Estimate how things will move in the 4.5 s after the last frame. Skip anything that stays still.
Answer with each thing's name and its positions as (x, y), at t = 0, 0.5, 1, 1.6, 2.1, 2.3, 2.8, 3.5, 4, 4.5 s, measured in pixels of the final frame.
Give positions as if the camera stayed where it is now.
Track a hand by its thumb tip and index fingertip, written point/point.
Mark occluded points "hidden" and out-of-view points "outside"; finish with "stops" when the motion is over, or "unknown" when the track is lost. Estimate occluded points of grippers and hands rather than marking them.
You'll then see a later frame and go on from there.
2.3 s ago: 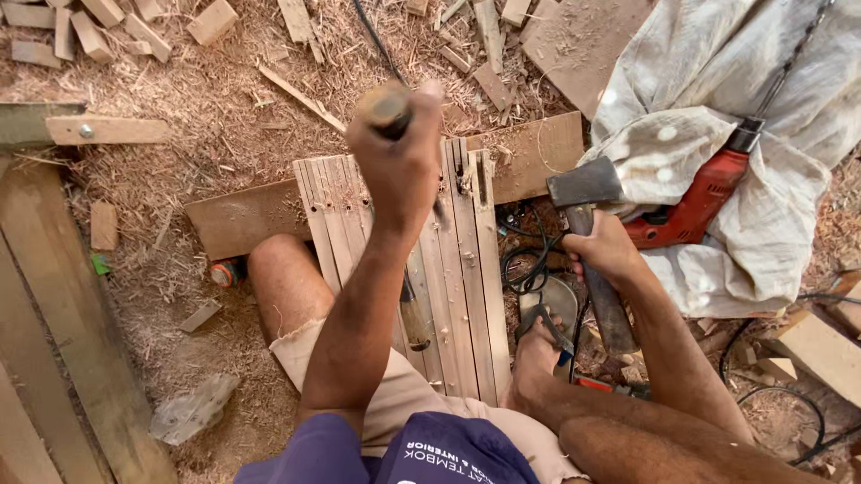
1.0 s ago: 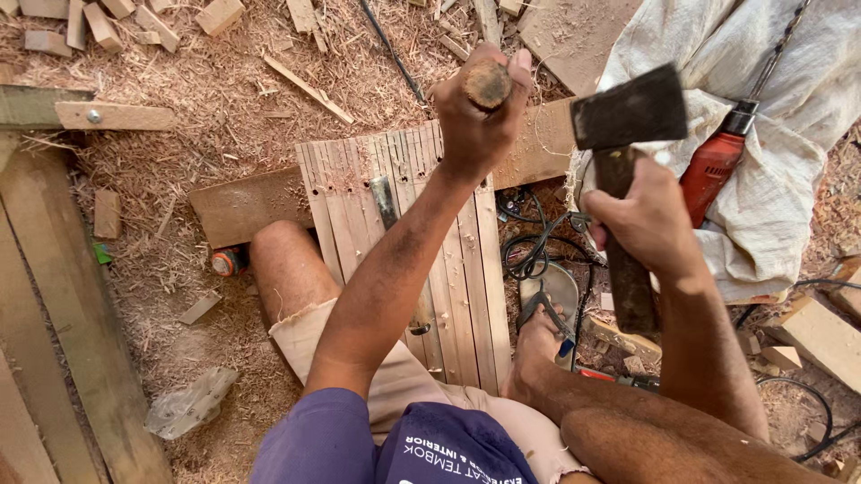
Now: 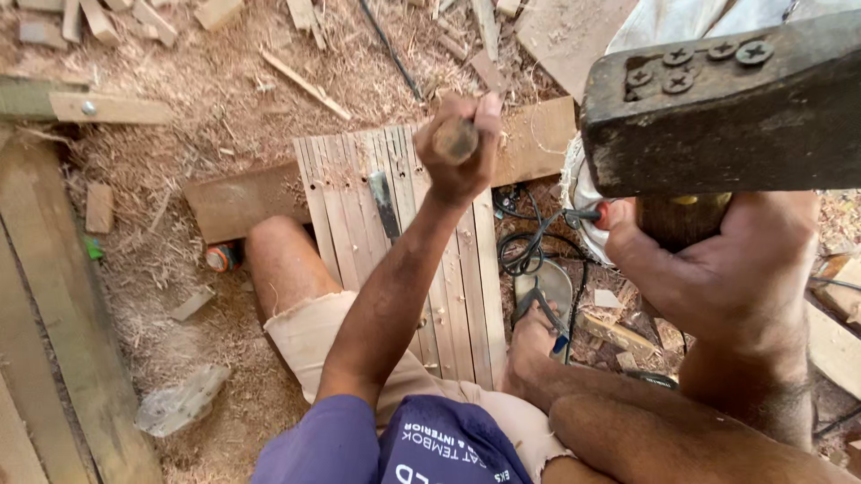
hatchet with dark wooden handle: (679, 195) (557, 146) (520, 131) (536, 112) (542, 57) outside (634, 49) (525, 12) stops
narrow chisel with dark handle: (457, 142) (470, 135) hidden hidden (485, 73) (479, 35) (478, 38) (491, 71) stops
left hand: (484, 101)/(484, 113) (517, 111)/(498, 92) (519, 102)/(517, 104) (529, 65)/(527, 59) (527, 29)/(518, 48) outside/(506, 14) outside/(505, 18) (515, 23)/(512, 46) (508, 24)/(506, 39) (502, 18)/(505, 37)
right hand: (617, 199)/(634, 183) (547, 183)/(569, 164) (535, 163)/(563, 159) (543, 151)/(569, 127) (550, 111)/(575, 81) (558, 14)/outside outside (544, 52)/(557, 30) (542, 50)/(557, 32) (536, 55)/(552, 31)

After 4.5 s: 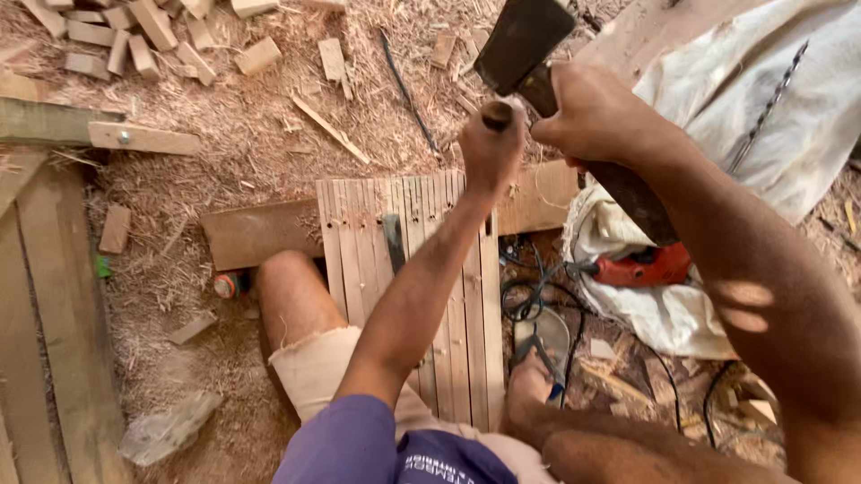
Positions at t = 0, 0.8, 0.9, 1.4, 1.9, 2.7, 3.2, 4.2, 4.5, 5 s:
hatchet with dark wooden handle: (538, 87) (591, 155) (587, 208) (567, 256) (567, 255) (569, 263) (579, 220) (594, 105) (614, 241) (646, 221)
narrow chisel with dark handle: (496, 126) (482, 125) (490, 122) (491, 125) (481, 110) (476, 103) (490, 97) (502, 143) (461, 140) (461, 150)
left hand: (513, 86)/(515, 103) (507, 87)/(507, 98) (504, 91)/(500, 100) (518, 98)/(519, 119) (511, 75)/(509, 90) (502, 82)/(502, 91) (517, 43)/(514, 65) (529, 112)/(528, 128) (496, 114)/(493, 136) (497, 129)/(492, 147)
right hand: (544, 122)/(558, 103) (573, 195)/(581, 197) (568, 232)/(578, 233) (553, 278)/(561, 288) (554, 277)/(563, 282) (557, 285)/(564, 288) (567, 239)/(574, 234) (585, 143)/(592, 120) (597, 259)/(600, 255) (617, 243)/(626, 235)

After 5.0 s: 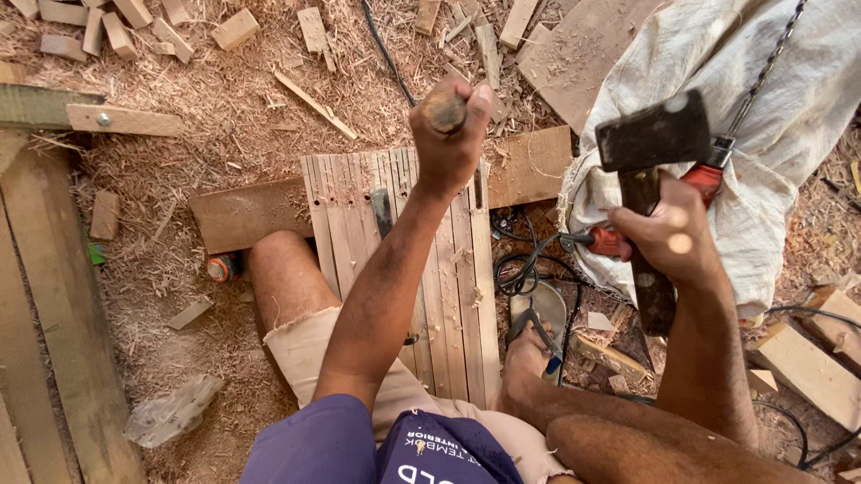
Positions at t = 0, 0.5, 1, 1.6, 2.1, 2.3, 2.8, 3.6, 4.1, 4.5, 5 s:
hatchet with dark wooden handle: (640, 186) (666, 116) (632, 120) (606, 87) (612, 78) (513, 44) (509, 36) (501, 50) (510, 53) (567, 189) (556, 224)
narrow chisel with dark handle: (447, 118) (484, 113) (475, 62) (470, 60) (472, 73) (478, 85) (473, 91) (474, 92) (473, 98) (468, 111) (441, 92)
left hand: (483, 94)/(479, 114) (509, 89)/(508, 100) (505, 7)/(502, 28) (504, 11)/(495, 36) (502, 25)/(497, 49) (500, 37)/(493, 56) (499, 40)/(497, 62) (500, 56)/(496, 75) (498, 61)/(498, 85) (487, 65)/(480, 86) (468, 50)/(467, 67)
right hand: (612, 210)/(620, 201) (617, 129)/(640, 101) outside/(572, 10) (521, 2)/(534, 3) (536, 20)/(537, 21) (533, 73)/(545, 57) (527, 68)/(538, 55) (518, 81)/(531, 66) (525, 87)/(535, 77) (549, 211)/(558, 211) (541, 247)/(548, 251)

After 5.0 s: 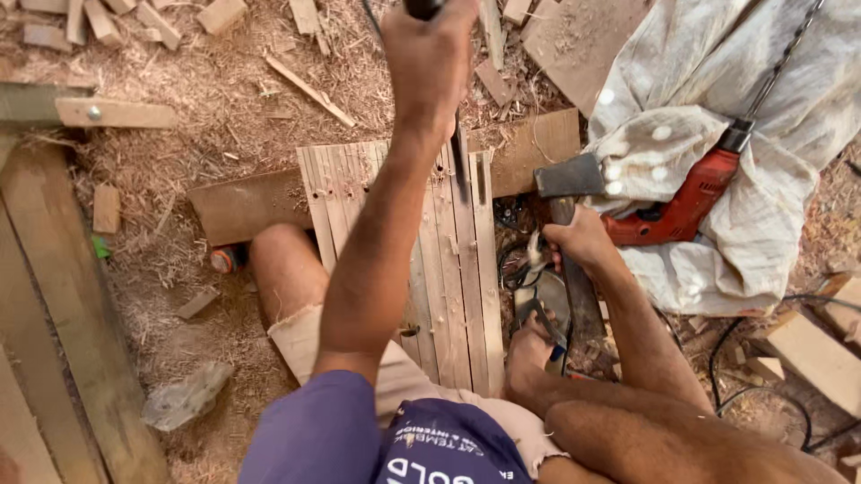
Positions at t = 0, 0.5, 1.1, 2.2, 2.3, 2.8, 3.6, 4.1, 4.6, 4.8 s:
hatchet with dark wooden handle: (564, 210) (564, 200) (613, 145) (618, 68) (579, 53) (616, 122) outside (657, 82) (649, 76) (516, 30)
narrow chisel with dark handle: (441, 74) (439, 106) (485, 109) (491, 94) (490, 102) (478, 61) (473, 68) (475, 68) (475, 75) (483, 80)
left hand: (471, 26)/(469, 45) (480, 77)/(481, 96) (516, 85)/(515, 96) (537, 50)/(534, 46) (542, 67)/(540, 64) (518, 20)/(519, 41) outside/(503, 14) (506, 7)/(501, 20) (504, 15)/(501, 34) (516, 33)/(508, 63)
right hand: (547, 233)/(555, 237) (545, 221)/(555, 223) (568, 158)/(594, 107) (584, 81)/(604, 35) (561, 119)/(575, 82) (532, 30)/(546, 0) (539, 27)/outside outside outside (536, 59)/(550, 42)

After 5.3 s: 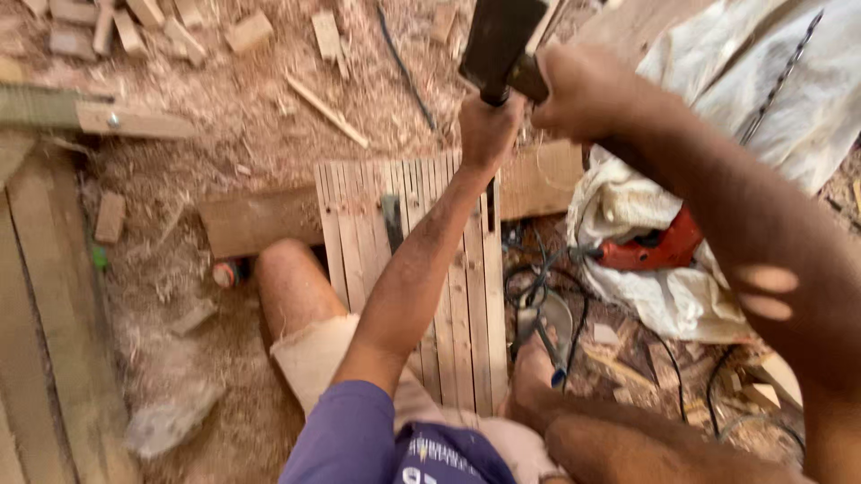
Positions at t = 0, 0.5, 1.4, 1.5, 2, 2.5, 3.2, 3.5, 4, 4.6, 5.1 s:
hatchet with dark wooden handle: (527, 77) (528, 84) (583, 270) (580, 265) (577, 259) (574, 256) (641, 269) (677, 279) (576, 252) (614, 242) (535, 236)
narrow chisel with dark handle: (494, 110) (486, 112) (418, 158) (415, 187) (463, 300) stops
wide chisel with wooden handle: (391, 225) (391, 225) (391, 225) (391, 225) (391, 225) (397, 255) (512, 165) (508, 199) (497, 185) (484, 167) (480, 229)
left hand: (514, 80)/(512, 98) (508, 93)/(508, 109) (460, 146)/(462, 180) (451, 170)/(453, 198) (429, 290)/(435, 263) (415, 253)/(415, 245) (552, 171)/(533, 179) (543, 202)/(529, 207) (516, 212)/(520, 189) (528, 178)/(532, 169) (521, 227)/(521, 205)
right hand: (540, 110)/(553, 92) (539, 126)/(548, 110) (568, 292)/(572, 292) (565, 287)/(569, 288) (560, 278)/(567, 278) (557, 275)/(565, 276) (607, 281)/(616, 268) (623, 269)/(633, 247) (553, 268)/(576, 242) (588, 257)/(609, 231) (542, 252)/(558, 235)

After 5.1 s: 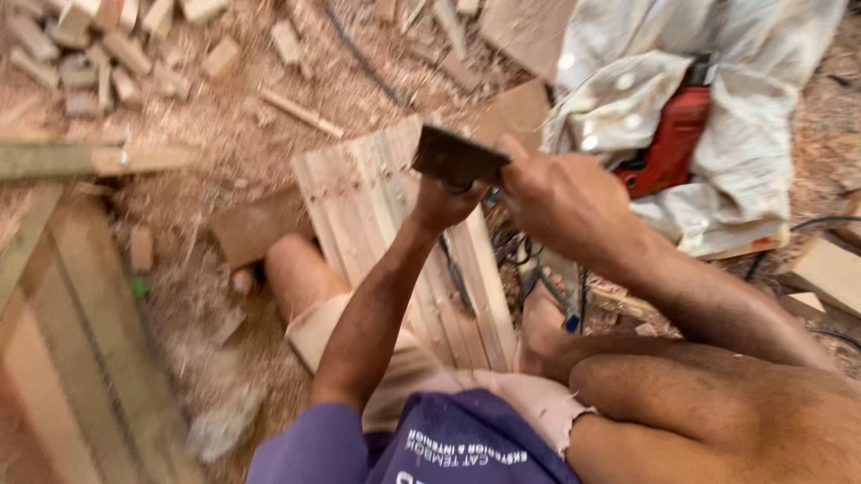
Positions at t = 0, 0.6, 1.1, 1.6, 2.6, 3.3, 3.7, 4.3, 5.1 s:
hatchet with dark wooden handle: (491, 169) (484, 172) (512, 132) (604, 142) (491, 100) (479, 102) (487, 98) (477, 111) (499, 115)
wide chisel with wooden handle: (456, 186) (436, 134) (420, 90) (410, 93) (438, 105) (460, 109) (463, 108) (459, 123) hidden
left hand: (493, 173)/(486, 150) (495, 172)/(493, 152) (457, 73)/(449, 67) (481, 77)/(467, 81) (488, 84)/(488, 75) (502, 98)/(502, 89) (504, 87)/(500, 76) (504, 109)/(497, 95) (501, 78)/(494, 71)
right hand: (500, 183)/(514, 164) (502, 179)/(509, 164) (514, 162)/(534, 147) (560, 155)/(573, 143) (494, 131)/(488, 95) (489, 125)/(500, 104) (497, 125)/(509, 108) (484, 136)/(498, 119) (505, 146)/(523, 121)

